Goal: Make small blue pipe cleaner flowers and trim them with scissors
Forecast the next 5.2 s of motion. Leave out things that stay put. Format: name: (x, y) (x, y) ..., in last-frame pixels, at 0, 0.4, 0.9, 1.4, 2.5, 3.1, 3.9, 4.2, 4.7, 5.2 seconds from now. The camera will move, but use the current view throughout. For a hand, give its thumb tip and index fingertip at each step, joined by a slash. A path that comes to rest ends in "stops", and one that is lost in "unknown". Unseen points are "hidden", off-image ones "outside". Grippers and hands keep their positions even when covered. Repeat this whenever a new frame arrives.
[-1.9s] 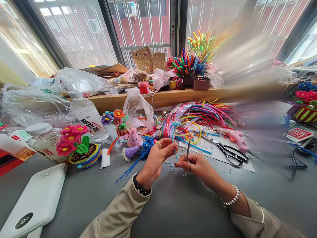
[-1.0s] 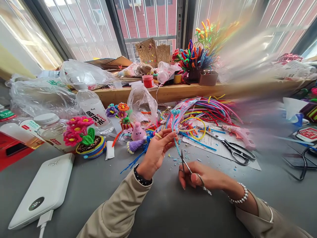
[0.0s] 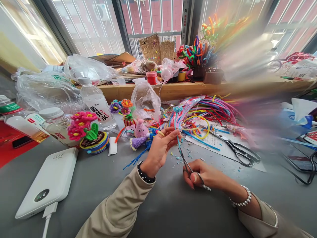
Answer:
small silver scissors: (186, 164) (187, 163) (186, 163) (189, 159) (187, 162) (186, 162) (187, 161) (186, 160) (188, 157) (185, 164)
left hand: (179, 132)/(176, 130) (177, 130)/(173, 128) (176, 130)/(171, 129) (174, 129)/(170, 127) (179, 132)/(174, 131) (179, 132)/(173, 131) (179, 131)/(173, 131) (177, 131)/(172, 131) (178, 131)/(175, 131) (183, 134)/(180, 135)
right hand: (190, 177)/(193, 189) (190, 175)/(195, 187) (187, 173)/(197, 186) (190, 166)/(196, 186) (190, 171)/(196, 190) (195, 172)/(194, 191) (188, 171)/(195, 186) (185, 169)/(196, 183) (192, 168)/(185, 182) (191, 176)/(189, 189)

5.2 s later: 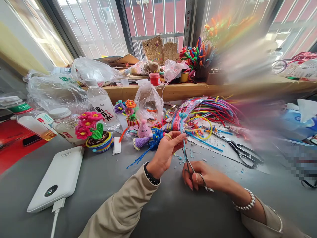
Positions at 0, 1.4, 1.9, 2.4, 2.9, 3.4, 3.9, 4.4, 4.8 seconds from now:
small silver scissors: (188, 164) (191, 162) (189, 161) (190, 159) (191, 159) (192, 159) (194, 160) (193, 158) (198, 144)
light blue pipe cleaner flower: (183, 138) (180, 137) (181, 137) (185, 137) (184, 136) (184, 136) (194, 139) (191, 138) (180, 134)
left hand: (186, 134)/(183, 135) (182, 132)/(176, 132) (183, 132)/(181, 134) (188, 135)/(184, 141) (187, 134)/(182, 140) (186, 134)/(182, 139) (197, 145)/(193, 148) (193, 141)/(191, 145) (183, 132)/(180, 134)
right hand: (193, 175)/(192, 189) (187, 168)/(200, 184) (195, 172)/(191, 186) (197, 170)/(194, 187) (191, 167)/(199, 184) (188, 165)/(200, 183) (191, 165)/(196, 185) (189, 165)/(193, 175) (192, 151)/(193, 158)

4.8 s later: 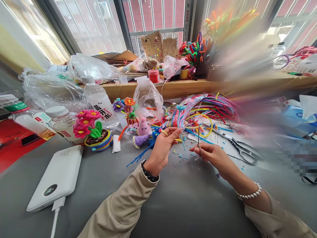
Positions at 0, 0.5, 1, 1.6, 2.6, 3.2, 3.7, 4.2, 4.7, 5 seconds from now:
small silver scissors: (199, 142) (198, 142) (207, 136) (206, 137) (215, 132) (220, 130) (213, 135) (206, 140) (202, 139) (202, 138)
light blue pipe cleaner flower: (180, 132) (182, 132) (187, 138) (190, 141) (189, 139) (187, 139) (181, 135) (180, 133) (182, 134) (184, 132)
left hand: (183, 130)/(180, 131) (184, 131)/(182, 130) (191, 137)/(189, 139) (202, 152)/(195, 150) (198, 143)/(189, 144) (194, 141)/(186, 142) (187, 133)/(180, 135) (186, 133)/(182, 133) (188, 134)/(184, 136) (191, 137)/(189, 138)
right hand: (192, 149)/(193, 156) (192, 149)/(189, 149) (200, 139)/(196, 137) (197, 139)/(199, 134) (209, 133)/(206, 131) (213, 131)/(210, 132) unknown

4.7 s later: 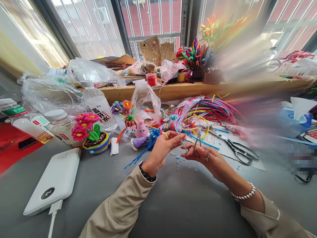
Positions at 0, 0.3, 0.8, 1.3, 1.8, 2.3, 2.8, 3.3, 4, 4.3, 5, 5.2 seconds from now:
small silver scissors: (198, 140) (198, 139) (199, 140) (198, 140) (196, 143) (191, 154) (188, 166) (187, 162) (186, 159) (185, 156) stops
left hand: (185, 136)/(181, 138) (187, 139)/(185, 139) (180, 132)/(181, 131) (175, 129)/(174, 129) (175, 129)/(173, 129) (176, 130)/(174, 129) (181, 133)/(179, 132) (178, 132)/(176, 130) (174, 129)/(173, 129) stops
right hand: (197, 148)/(189, 156) (195, 150)/(186, 153) (196, 151)/(186, 152) (196, 151)/(186, 152) (195, 153)/(183, 155) (198, 167)/(191, 174) (203, 186)/(188, 192) (198, 177)/(192, 190) (191, 169)/(194, 183) (192, 166)/(194, 182) stops

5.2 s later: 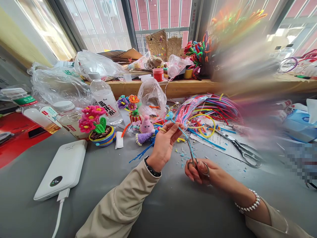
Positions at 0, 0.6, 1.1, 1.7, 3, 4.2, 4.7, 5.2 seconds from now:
small silver scissors: (192, 153) (192, 154) (192, 155) (192, 157) (194, 158) (197, 150) (196, 156) (196, 156)
light blue pipe cleaner flower: (180, 129) (182, 131) (182, 131) (181, 130) (190, 140) (186, 134) (191, 142) (190, 139)
left hand: (179, 125)/(177, 125) (182, 126)/(180, 126) (181, 126)/(180, 126) (179, 125)/(179, 125) (192, 133)/(191, 136) (184, 127)/(182, 129) (192, 134)/(190, 137) (190, 132)/(187, 135)
right hand: (198, 163)/(198, 178) (201, 164)/(196, 179) (199, 163)/(199, 178) (196, 164)/(199, 178) (208, 171)/(193, 188) (214, 163)/(194, 180) (211, 169)/(196, 185) (206, 165)/(201, 184)

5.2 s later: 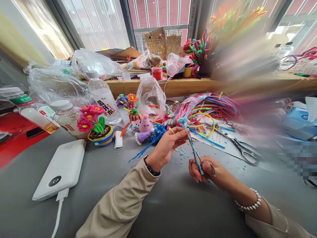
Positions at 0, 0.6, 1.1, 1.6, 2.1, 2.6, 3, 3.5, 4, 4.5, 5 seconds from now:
small silver scissors: (196, 155) (195, 154) (195, 154) (196, 156) (194, 153) (194, 153) (193, 153) (194, 153) (194, 153) (213, 140) (216, 137)
light blue pipe cleaner flower: (189, 138) (188, 137) (188, 136) (190, 138) (190, 141) (188, 139) (188, 138) (189, 137) (187, 135) (189, 143) (194, 149)
left hand: (189, 131)/(187, 134) (188, 130)/(185, 133) (187, 129)/(185, 132) (189, 131)/(187, 134) (191, 132)/(188, 136) (190, 131)/(186, 134) (190, 131)/(186, 134) (191, 132)/(187, 135) (187, 128)/(184, 131) (193, 134)/(194, 136) (203, 146)/(202, 151)
right hand: (206, 163)/(201, 182) (200, 163)/(203, 181) (200, 163)/(204, 181) (205, 163)/(200, 181) (202, 162)/(199, 180) (197, 161)/(200, 179) (200, 162)/(198, 180) (200, 161)/(196, 178) (195, 160)/(201, 178) (201, 143)/(196, 146) (203, 140)/(201, 141)

